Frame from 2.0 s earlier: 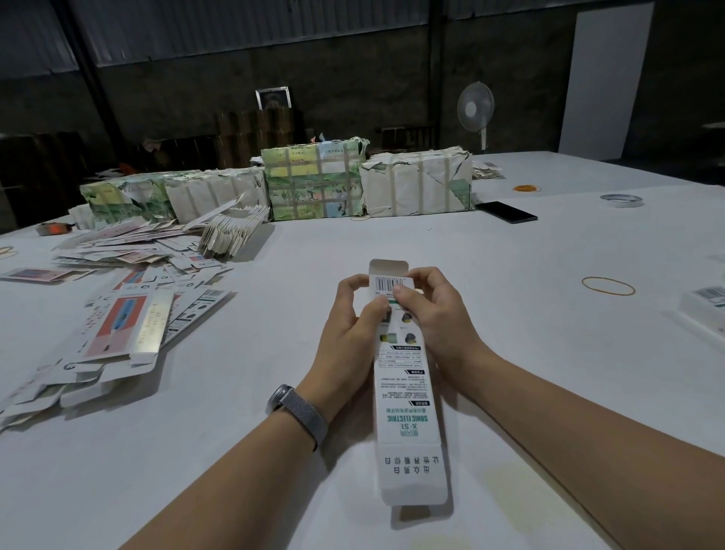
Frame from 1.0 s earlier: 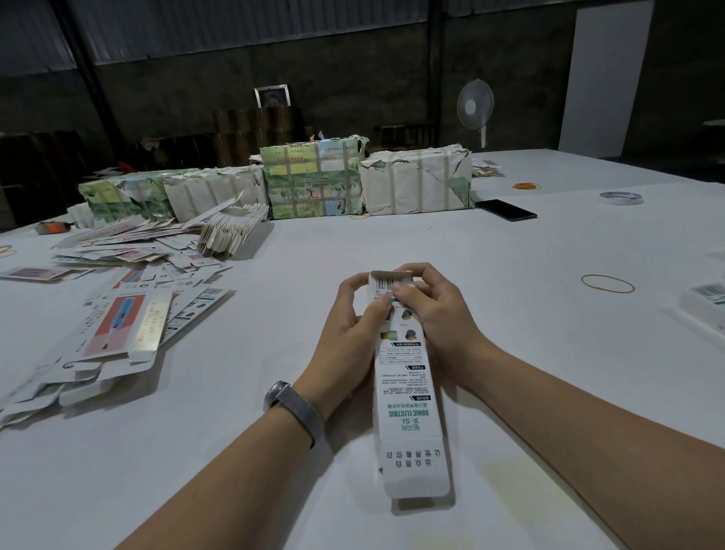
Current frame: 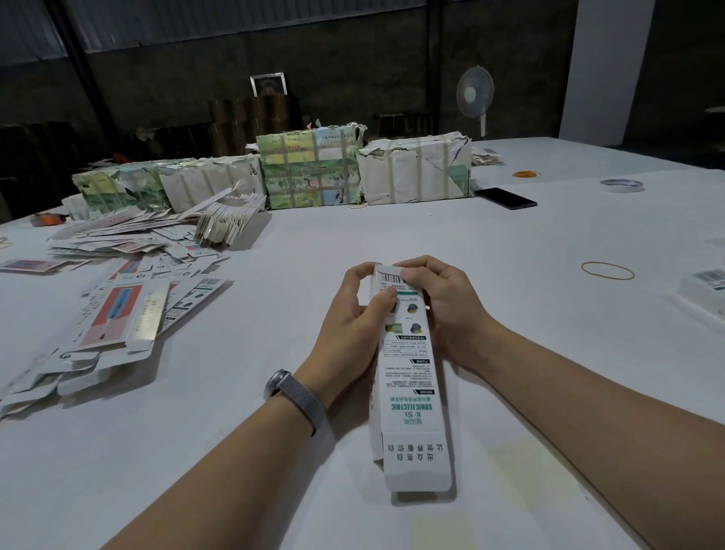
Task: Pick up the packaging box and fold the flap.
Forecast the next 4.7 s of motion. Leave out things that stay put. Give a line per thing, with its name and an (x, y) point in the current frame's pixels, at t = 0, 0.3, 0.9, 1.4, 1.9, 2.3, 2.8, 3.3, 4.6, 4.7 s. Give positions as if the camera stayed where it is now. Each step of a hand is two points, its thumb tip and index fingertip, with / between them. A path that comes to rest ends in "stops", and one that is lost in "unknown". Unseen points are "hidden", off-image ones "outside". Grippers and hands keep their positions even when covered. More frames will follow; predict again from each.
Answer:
white toothbrush packaging box: (408, 374) (408, 374) (409, 374) (408, 377) (404, 382) (403, 380) (406, 381) (406, 364) (394, 318) (433, 307)
left hand: (394, 288)/(388, 270) (391, 287)/(390, 268) (399, 287)/(399, 267) (398, 288)/(397, 266) (404, 294)/(394, 252) (395, 292)/(402, 262) (400, 294)/(398, 263) (384, 281)/(378, 258) (367, 257)/(340, 253) (356, 253)/(346, 249)
right hand: (400, 274)/(392, 275) (410, 276)/(391, 273) (401, 269)/(395, 279) (397, 272)/(397, 277) (401, 269)/(387, 267) (407, 269)/(390, 270) (407, 263)/(387, 277) (398, 267)/(398, 259) (373, 313)/(371, 263) (405, 302)/(408, 252)

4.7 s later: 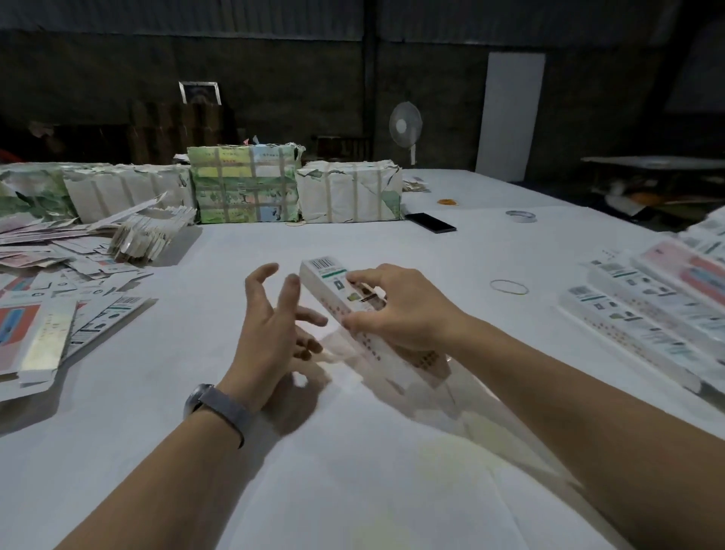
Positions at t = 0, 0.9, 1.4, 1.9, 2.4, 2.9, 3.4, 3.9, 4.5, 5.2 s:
white toothbrush packaging box: (365, 321) (554, 296) stops
white toothbrush packaging box: (25, 338) (25, 338) (25, 338) (41, 314) (188, 277) (368, 317) (340, 333) (342, 340) (351, 338) (352, 342)
left hand: (293, 271)/(282, 267) (311, 308)/(324, 304) (270, 313)/(286, 306) (85, 346)/(39, 320) (164, 285)/(185, 246) (314, 283)/(360, 282) (303, 274)/(345, 282) (317, 277)/(342, 290) (330, 278)/(342, 292) (318, 279)/(307, 258)
right hand: (340, 317)/(343, 270) (510, 278)/(514, 282) (320, 332)/(313, 331) (323, 324)/(313, 324) (322, 321)/(312, 315) (347, 282)/(334, 272) (333, 288)/(324, 265) (339, 293)/(322, 266) (342, 294)/(328, 258) (336, 298)/(332, 254)

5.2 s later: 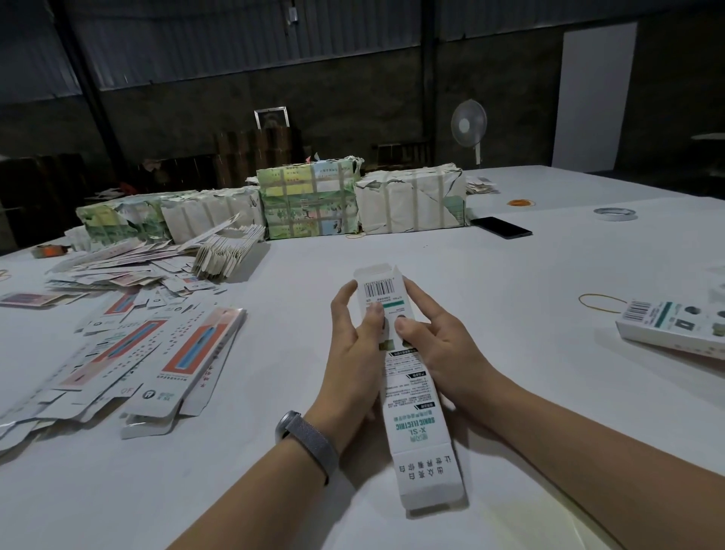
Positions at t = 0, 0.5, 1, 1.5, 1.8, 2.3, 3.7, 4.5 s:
white toothbrush packaging box: (408, 388) (416, 399) (414, 409) (423, 413) (426, 415) (424, 420) (427, 431) (424, 420)
left hand: (375, 300)/(364, 277) (384, 307)/(385, 289) (396, 316)/(399, 298) (401, 316)/(392, 295) (402, 319)/(396, 301) (407, 322)/(402, 308) (425, 332)/(421, 307) (411, 324)/(406, 301)
right hand: (394, 319)/(390, 273) (406, 306)/(397, 286) (413, 310)/(407, 307) (417, 307)/(424, 280) (416, 310)/(407, 291) (422, 317)/(412, 307) (417, 309)/(414, 313) (423, 302)/(417, 290)

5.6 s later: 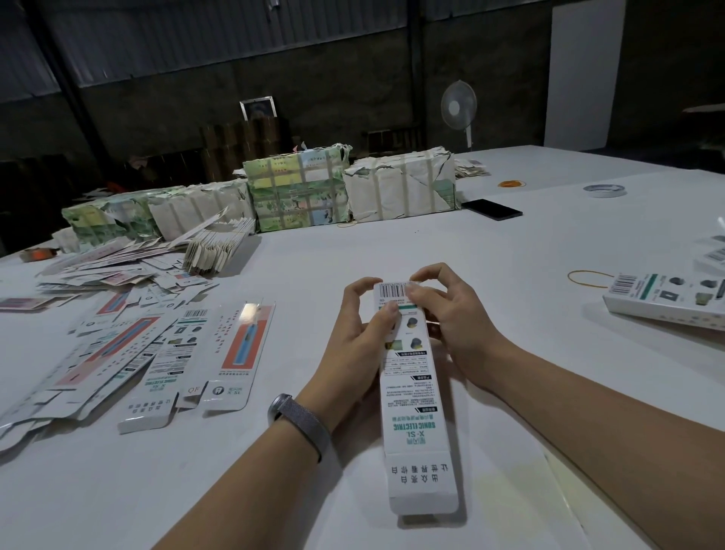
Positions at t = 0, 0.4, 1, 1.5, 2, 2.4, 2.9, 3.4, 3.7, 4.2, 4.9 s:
white toothbrush packaging box: (412, 395) (414, 396) (399, 323) outside outside outside hidden hidden hidden hidden hidden
white toothbrush packaging box: (236, 354) (236, 354) (236, 354) (236, 354) (236, 354) (236, 354) (252, 330) (379, 289) (389, 325) (374, 340) (377, 352)
left hand: (392, 302)/(387, 284) (397, 304)/(390, 285) (369, 285)/(345, 269) (384, 302)/(371, 281) (387, 308)/(395, 297) (357, 321)/(369, 310) (267, 336)/(261, 311) (333, 295)/(321, 251) (376, 291)/(393, 281) (353, 280)/(407, 291) (360, 285)/(363, 297)
right hand: (407, 283)/(411, 287) (415, 281)/(416, 289) (377, 340)/(381, 276) outside (587, 246)/(570, 238) (385, 324)/(375, 317) (397, 325)/(383, 324) (397, 284)/(380, 278) (392, 289)/(374, 277) (382, 297)/(373, 270) (375, 317)/(366, 289)

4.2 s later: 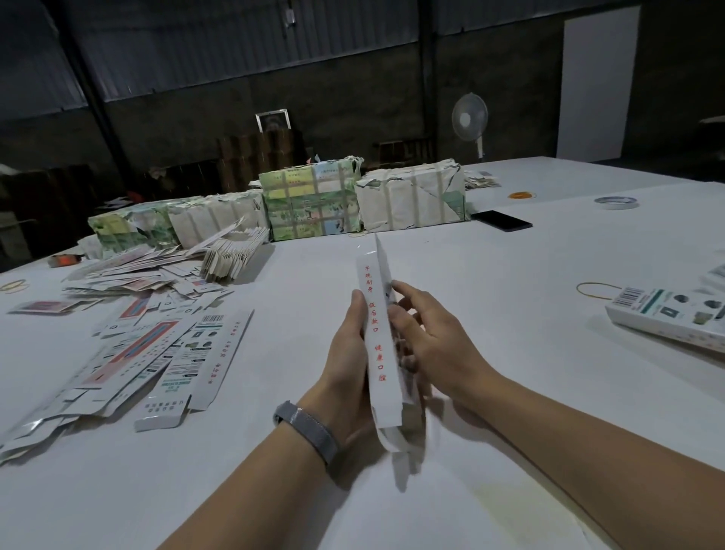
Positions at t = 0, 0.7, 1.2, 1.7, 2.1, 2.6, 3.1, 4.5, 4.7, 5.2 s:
white toothbrush packaging box: (383, 346) (385, 357) (389, 358) (412, 378) (412, 387) (413, 390) (417, 396) (421, 412) (421, 417) (423, 421)
left hand: (364, 289)/(416, 300) (370, 294)/(373, 306) (360, 288)/(367, 291) (389, 300)/(386, 289) (386, 297)/(388, 284) (389, 301)/(393, 289) (396, 304)/(399, 292) (409, 314)/(404, 309) (413, 317)/(408, 314) (417, 321)/(412, 316)
right hand: (391, 306)/(383, 280) (384, 325)/(376, 298) (399, 315)/(374, 305) (410, 291)/(393, 292) (406, 292)/(386, 291) (408, 296)/(398, 293) (412, 295)/(406, 298) (420, 284)/(416, 308) (412, 298)/(415, 313) (417, 306)/(413, 319)

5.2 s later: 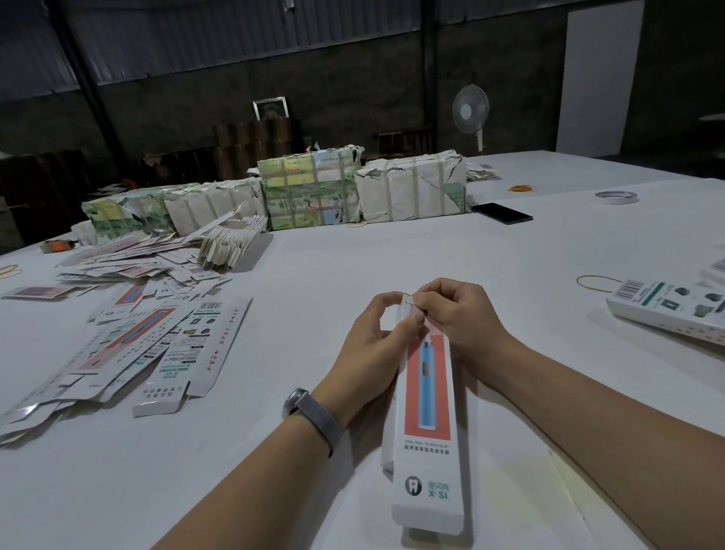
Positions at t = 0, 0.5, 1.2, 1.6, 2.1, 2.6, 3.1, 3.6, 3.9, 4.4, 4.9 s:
white toothbrush packaging box: (426, 408) (421, 408) (417, 396) (415, 385) (419, 384) (452, 319) outside outside outside hidden hidden
white toothbrush packaging box: (196, 352) (196, 352) (196, 352) (196, 352) (196, 352) (196, 352) (196, 352) (196, 352) (196, 352) (196, 352) (234, 323)
left hand: (420, 310)/(414, 305) (423, 309)/(415, 293) (409, 300)/(403, 287) (393, 294)/(387, 284) (394, 297)/(389, 280) (382, 276)/(371, 273) (401, 305)/(411, 307) (408, 323)/(421, 329) (399, 321)/(412, 324) (271, 319)/(252, 291) (251, 330)/(224, 295)
right hand: (419, 295)/(416, 309) (426, 289)/(414, 301) (428, 282)/(410, 284) (408, 285)/(412, 282) (419, 281)/(419, 283) (421, 315)/(418, 257) outside (708, 249)/(685, 234) (443, 290)/(441, 296) (390, 323)/(383, 325) (392, 322)/(383, 322)

